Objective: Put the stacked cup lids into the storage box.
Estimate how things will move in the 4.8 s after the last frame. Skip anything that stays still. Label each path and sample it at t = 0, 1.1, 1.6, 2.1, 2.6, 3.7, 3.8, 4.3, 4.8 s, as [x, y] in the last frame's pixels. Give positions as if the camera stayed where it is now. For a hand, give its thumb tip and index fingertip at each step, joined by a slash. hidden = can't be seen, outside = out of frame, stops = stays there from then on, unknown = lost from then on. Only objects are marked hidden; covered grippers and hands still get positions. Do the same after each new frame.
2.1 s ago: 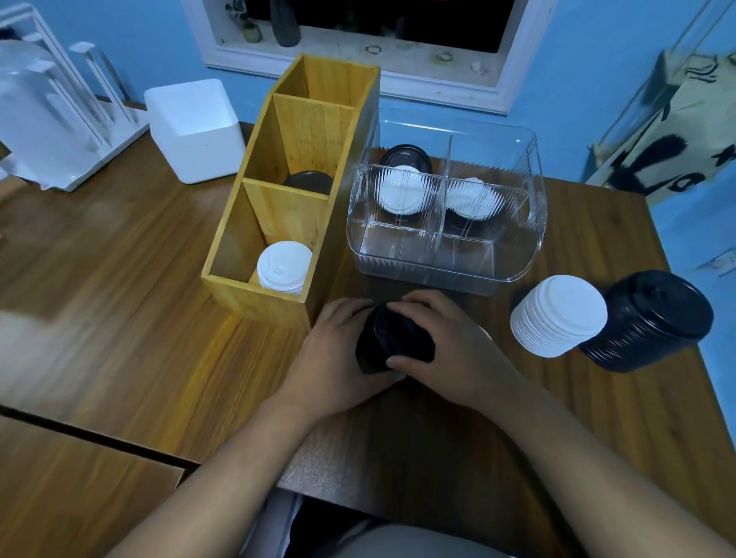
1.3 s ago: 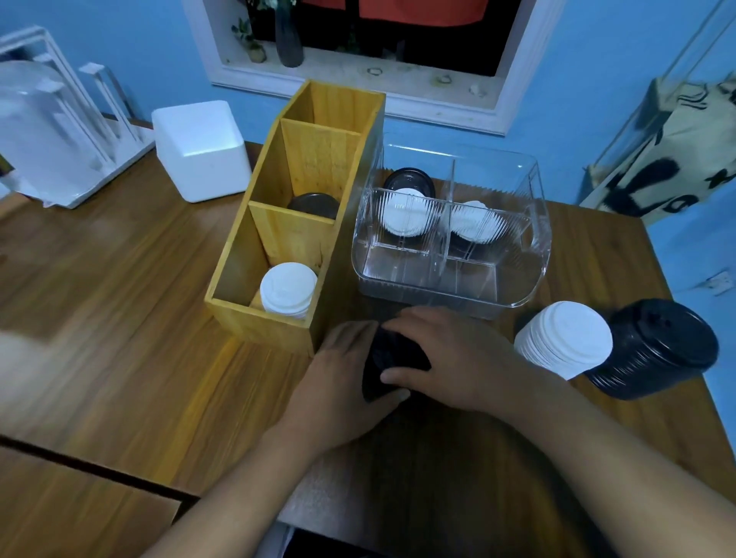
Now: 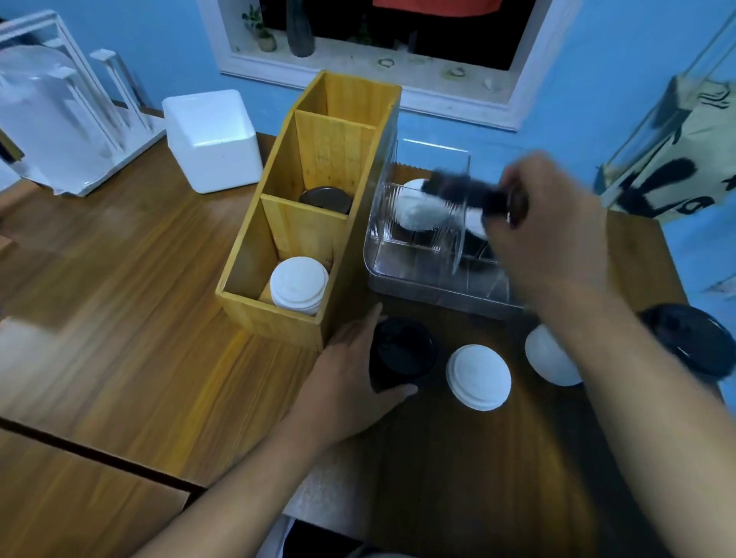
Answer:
black cup lid: [469, 193] [435, 447] [410, 343] [399, 347] hidden hidden hidden hidden hidden
white cup lid: [419, 206] [419, 206] [419, 206] [419, 206] [419, 206] [445, 141] [464, 160] [452, 424] [492, 435]
left hand: [415, 386]/[378, 298] [415, 390]/[379, 304] [418, 391]/[378, 302] [415, 385]/[396, 322] [419, 377]/[379, 300] [420, 380]/[375, 294] [419, 380]/[374, 296] [417, 392]/[378, 306] [438, 468]/[434, 394]
right hand: [497, 211]/[505, 194] [425, 483]/[437, 393] [386, 367]/[414, 308] [379, 383]/[401, 319] [399, 259]/[406, 249] [460, 123]/[441, 112] [486, 153]/[468, 129] [460, 478]/[449, 451] [522, 462]/[525, 455]

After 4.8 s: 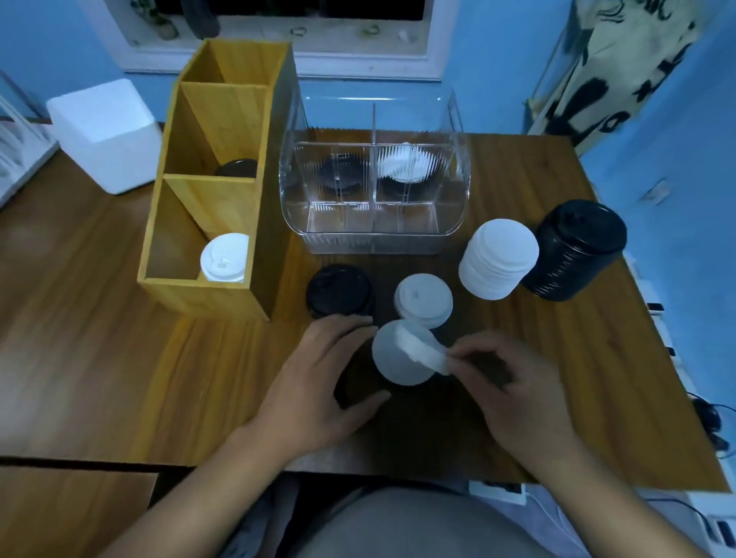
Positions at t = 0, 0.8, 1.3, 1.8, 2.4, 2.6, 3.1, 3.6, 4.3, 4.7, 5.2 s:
white cup lid: [422, 347] [491, 366] [494, 369] [496, 383] [429, 377] [428, 379] [426, 377] [492, 354] [461, 357] [459, 357] [535, 264]
white cup lid: [398, 357] [392, 348] [399, 357] [423, 377] hidden hidden hidden hidden hidden hidden hidden
short stack of white lids: [423, 300] [423, 300] [423, 300] [423, 300] [423, 300] [423, 300] [423, 300] [435, 318] [453, 368] [453, 367] hidden
left hand: [385, 391]/[372, 328] [367, 337]/[372, 359] [418, 402]/[390, 329] [419, 416]/[413, 339] [425, 420]/[416, 337] [425, 412]/[415, 341] [412, 397]/[423, 330] [440, 343]/[437, 263] [461, 396]/[438, 307] [462, 391]/[448, 318] [497, 339]/[473, 248]
right hand: [449, 362]/[449, 355] [473, 393]/[490, 337] [481, 401]/[493, 336] [491, 418]/[490, 348] [424, 412]/[411, 348] [420, 412]/[407, 353] [420, 415]/[410, 349] [487, 395]/[490, 328] [460, 392]/[452, 329] [456, 385]/[446, 333] [532, 312]/[529, 228]

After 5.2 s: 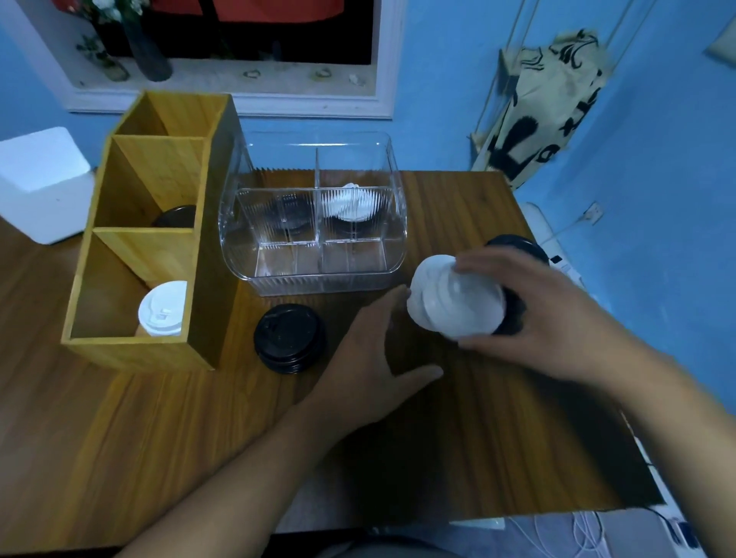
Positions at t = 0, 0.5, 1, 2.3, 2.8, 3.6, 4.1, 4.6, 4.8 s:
white cup lid: [463, 301] [448, 276] [449, 273] hidden hidden hidden hidden hidden hidden
tall stack of white lids: [428, 288] [442, 295] [442, 294] [438, 285] stops
black cup lid: [290, 211] [290, 211] [290, 211] hidden [292, 137] [318, 410] [258, 424] [262, 440] [256, 450]
white cup lid: [351, 202] [351, 202] [351, 202] hidden [336, 119] [368, 373] [333, 429] [285, 444] [292, 421]
white cup lid: hidden hidden hidden hidden [366, 150] [373, 279] [378, 382] stops
black cup lid: hidden hidden hidden hidden [343, 132] [340, 265] [337, 377] stops
left hand: [439, 373]/[410, 287] [448, 320]/[421, 268] [446, 324]/[426, 269] [300, 217]/[293, 196] [277, 148]/[280, 142] [337, 443]/[336, 384] [289, 473]/[279, 382] [248, 442]/[241, 366] [210, 416]/[215, 362]
right hand: [463, 348]/[454, 268] [449, 303]/[428, 247] [447, 305]/[427, 245] [341, 194]/[342, 185] [329, 148]/[336, 118] [359, 406]/[375, 337] [337, 461]/[363, 397] [280, 475]/[307, 398] [235, 496]/[262, 407]

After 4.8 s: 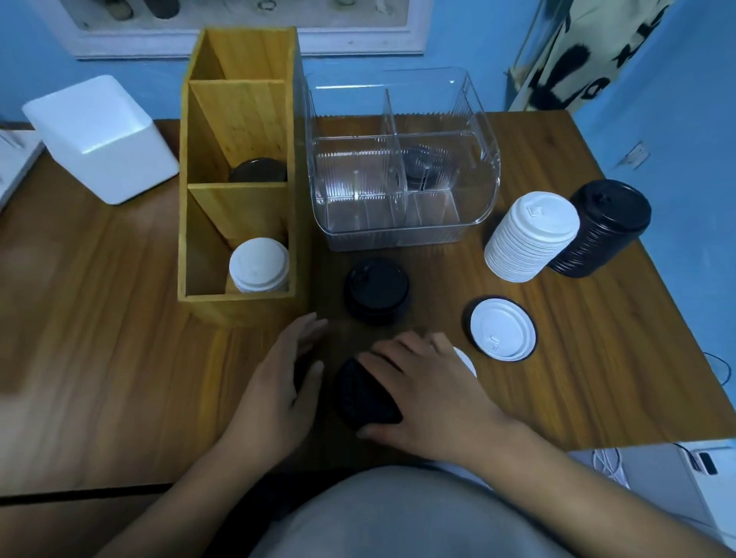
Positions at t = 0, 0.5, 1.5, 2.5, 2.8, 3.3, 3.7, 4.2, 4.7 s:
black cup lid: [367, 395] [399, 278] hidden hidden hidden hidden hidden hidden hidden
white cup lid: [463, 362] [463, 362] [463, 362] [455, 372] [451, 369] [450, 367] [452, 364] [444, 369] hidden
white cup lid: [503, 329] [503, 329] [493, 325] [484, 339] [512, 341] [509, 341] [509, 335] [452, 362] [443, 369]
black cup lid: [503, 331] [497, 329] [490, 327] [519, 338] [556, 313] [588, 334] stops
left hand: [317, 366]/[317, 316] [396, 334]/[343, 258] [402, 320]/[349, 253] [450, 414]/[446, 344] [449, 413]/[443, 340] [442, 404]/[437, 334] [460, 405]/[441, 326] [446, 401]/[440, 315] [438, 406]/[435, 329]
right hand: [358, 434]/[364, 357] [388, 313]/[390, 242] [466, 323]/[467, 266] [491, 368]/[517, 299] [529, 324]/[551, 283] [516, 371]/[498, 312] [502, 362]/[510, 306] [439, 395]/[443, 335] [431, 399]/[439, 347]

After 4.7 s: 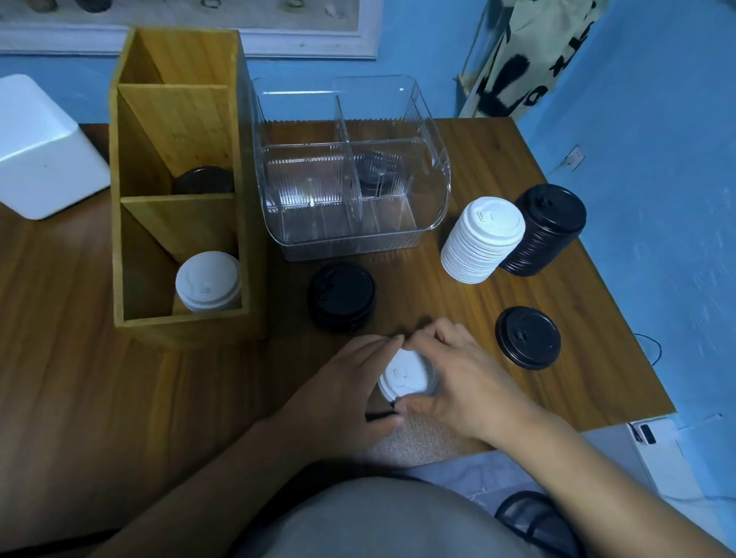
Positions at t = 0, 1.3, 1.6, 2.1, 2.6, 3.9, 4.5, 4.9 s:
short stack of black lids: [342, 296] [342, 296] [342, 296] [350, 293] [425, 325] [429, 332] [385, 298] [385, 297]
white cup lid: [406, 375] [499, 218] [505, 217] hidden hidden hidden hidden hidden
black cup lid: [528, 337] [528, 337] [528, 337] [539, 340] [517, 331] [439, 323] hidden hidden
left hand: [403, 412]/[396, 336] [499, 265]/[467, 214] [489, 273]/[455, 216] [376, 313]/[346, 268] [454, 361]/[416, 281] [454, 363]/[415, 293] [405, 325]/[363, 255] [403, 325]/[360, 256]
right hand: [396, 406]/[402, 354] [482, 249]/[482, 200] [487, 244]/[485, 191] [529, 365]/[518, 314] [507, 358]/[502, 301] [425, 346]/[415, 300] [358, 101]/[360, 94] [358, 179]/[363, 147]

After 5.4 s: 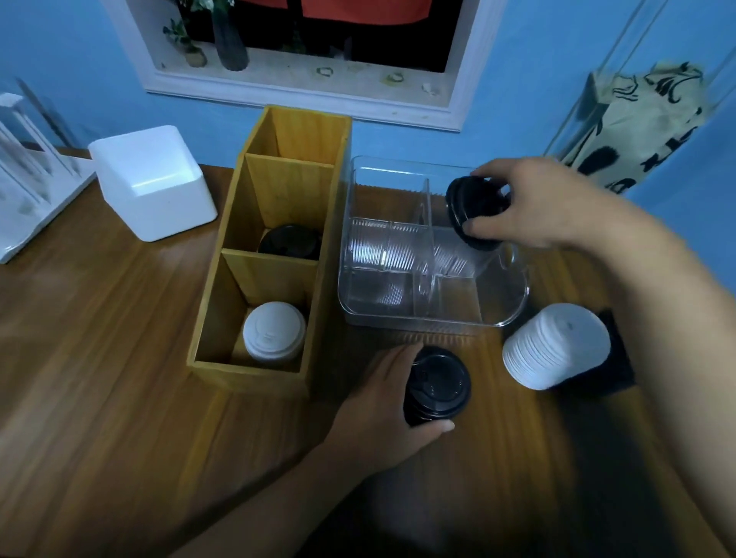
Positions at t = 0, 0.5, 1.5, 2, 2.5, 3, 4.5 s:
short stack of black lids: [436, 385] [435, 392] [440, 401] [438, 402] [436, 405] [586, 454] hidden
tall stack of white lids: [555, 346] [555, 346] [555, 346] [555, 346] [555, 346] [555, 346] [523, 379]
tall stack of black lids: [609, 362] [609, 362] [609, 362] [609, 362] [609, 362] [609, 362] [630, 386]
black cup lid: [476, 212] [504, 444] [523, 449] [451, 398] [440, 397] hidden hidden
left hand: [453, 426]/[420, 340] [445, 435]/[419, 345] [451, 441]/[426, 351] [455, 443]/[422, 340] [446, 443]/[424, 349] [572, 496]/[570, 394] [558, 409]/[549, 344]
right hand: [464, 224]/[470, 179] [500, 481]/[500, 391] [497, 474]/[530, 391] [428, 433]/[437, 359] [418, 430]/[423, 363] [565, 500]/[567, 403] [678, 400]/[643, 343]

